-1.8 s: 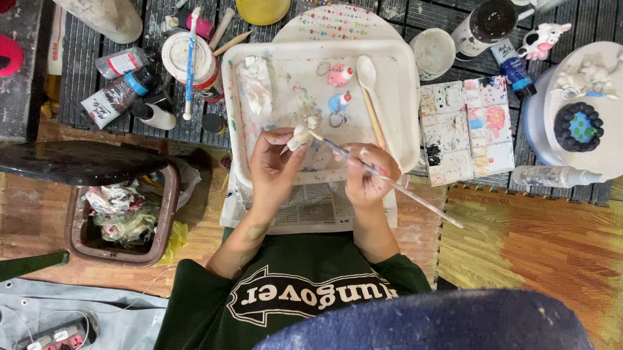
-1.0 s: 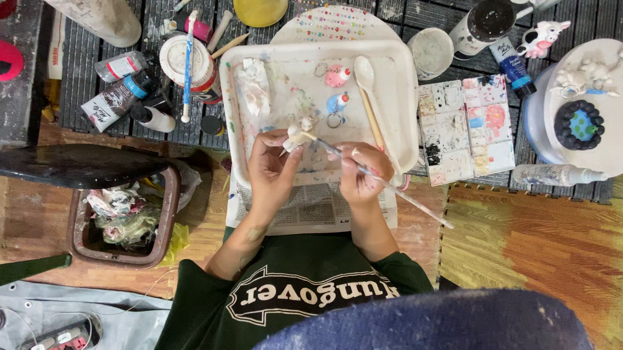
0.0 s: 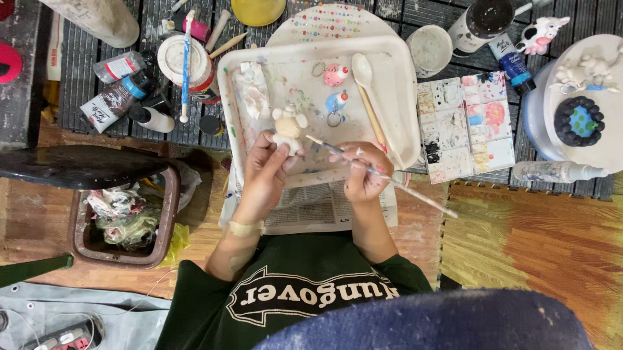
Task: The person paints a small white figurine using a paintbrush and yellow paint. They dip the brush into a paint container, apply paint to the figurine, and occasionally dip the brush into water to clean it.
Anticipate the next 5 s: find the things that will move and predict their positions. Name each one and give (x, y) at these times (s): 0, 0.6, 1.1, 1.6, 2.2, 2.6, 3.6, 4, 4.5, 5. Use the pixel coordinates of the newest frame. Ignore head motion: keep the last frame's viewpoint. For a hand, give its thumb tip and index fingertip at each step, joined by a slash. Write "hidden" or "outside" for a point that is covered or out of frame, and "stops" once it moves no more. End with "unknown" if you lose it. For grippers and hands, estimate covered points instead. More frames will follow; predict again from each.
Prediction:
small white figurine: (288, 129) (289, 131) (289, 130) (291, 132) (295, 133) (296, 137) (308, 131) (307, 130) (302, 130) (306, 140)
long thin paintbrush: (382, 176) (364, 166) (368, 168) (386, 165) (386, 167) (386, 162) (354, 185) (359, 188) (366, 183) (366, 150)
left hand: (283, 147)/(284, 140) (277, 145)/(292, 133) (276, 146)/(291, 137) (286, 149)/(284, 141) (296, 153)/(283, 144) (298, 155)/(282, 145) (300, 150)/(292, 146) (296, 148)/(294, 145) (282, 149)/(288, 149) (286, 150)/(284, 154)
right hand: (357, 163)/(358, 150) (346, 159)/(348, 147) (339, 156)/(345, 147) (350, 151)/(353, 144) (354, 157)/(367, 146) (373, 142)/(368, 134) (341, 173)/(349, 167) (344, 172)/(348, 166) (342, 168)/(348, 163) (333, 158)/(354, 128)

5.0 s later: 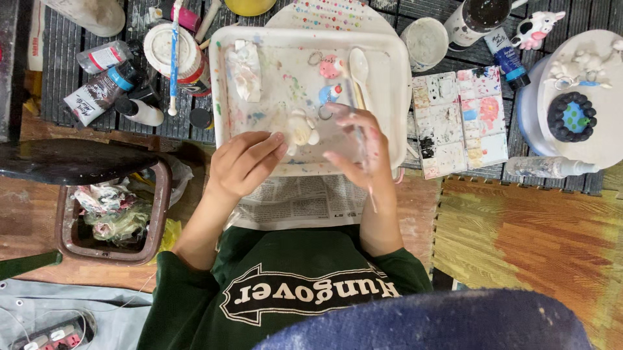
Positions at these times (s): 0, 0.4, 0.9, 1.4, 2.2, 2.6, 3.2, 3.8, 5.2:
small white figurine: (301, 130) (305, 140) (309, 141) (311, 122) (305, 119) (303, 119) (302, 120) (302, 121) (327, 135)
long thin paintbrush: (361, 141) (350, 133) (357, 135) (381, 167) (370, 174) (368, 172) (368, 172) (478, 187) (439, 177)
left hand: (281, 142)/(278, 145) (284, 156)/(279, 152) (283, 164)/(285, 132) (294, 138)/(291, 125) (292, 135)/(286, 123) (290, 134)/(284, 124) (288, 134)/(282, 124) (290, 135)/(284, 125) (313, 150)/(308, 138)
right hand: (329, 150)/(349, 118) (316, 157)/(336, 121) (322, 162)/(340, 128) (361, 149)/(358, 141) (339, 151)/(342, 147) (339, 150)/(340, 146) (341, 149)/(341, 146) (463, 156)/(465, 156) (423, 162)/(424, 158)

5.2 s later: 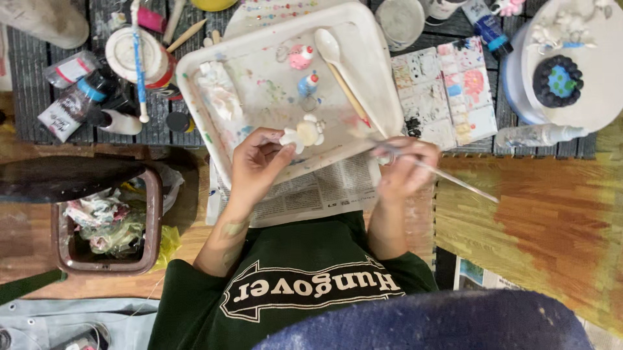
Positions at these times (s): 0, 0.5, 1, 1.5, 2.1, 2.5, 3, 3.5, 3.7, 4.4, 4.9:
small white figurine: (304, 133) (294, 128) (293, 127) (292, 126) (290, 124) (288, 123) (290, 126) stops
long thin paintbrush: (423, 166) (370, 172) (367, 176) (369, 181) (354, 177) (365, 181) (355, 170) (360, 174) (363, 176) (361, 171) (369, 169)
left hand: (290, 150)/(284, 138) (282, 145)/(275, 135) (281, 146)/(273, 133) (281, 145)/(273, 134) (279, 143)/(271, 132) (277, 142)/(269, 132) (279, 145)/(270, 134) (279, 146)/(270, 133) (278, 145)/(269, 134) (284, 150)/(274, 137) (284, 149)/(273, 136)
right hand: (406, 151)/(406, 147) (343, 152)/(343, 148) (340, 154)/(339, 151) (342, 161)/(338, 155) (330, 159)/(329, 151) (336, 157)/(334, 153) (336, 152)/(334, 148) (334, 153)/(332, 147) (341, 158)/(338, 151) (344, 160)/(341, 150) (349, 154)/(346, 147)

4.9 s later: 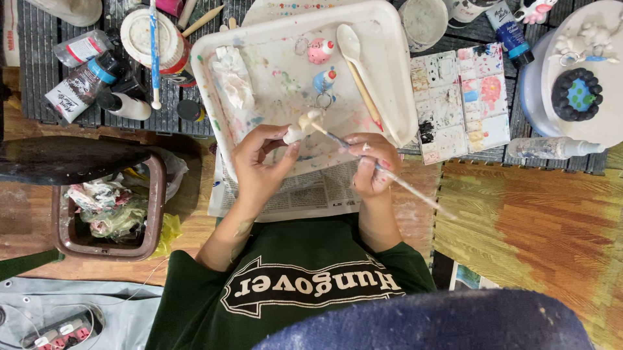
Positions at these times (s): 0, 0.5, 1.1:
long thin paintbrush: (383, 170) (381, 183) (372, 176)
right hand: (364, 155)/(360, 147) (354, 160)/(351, 155) (350, 156)/(348, 150)

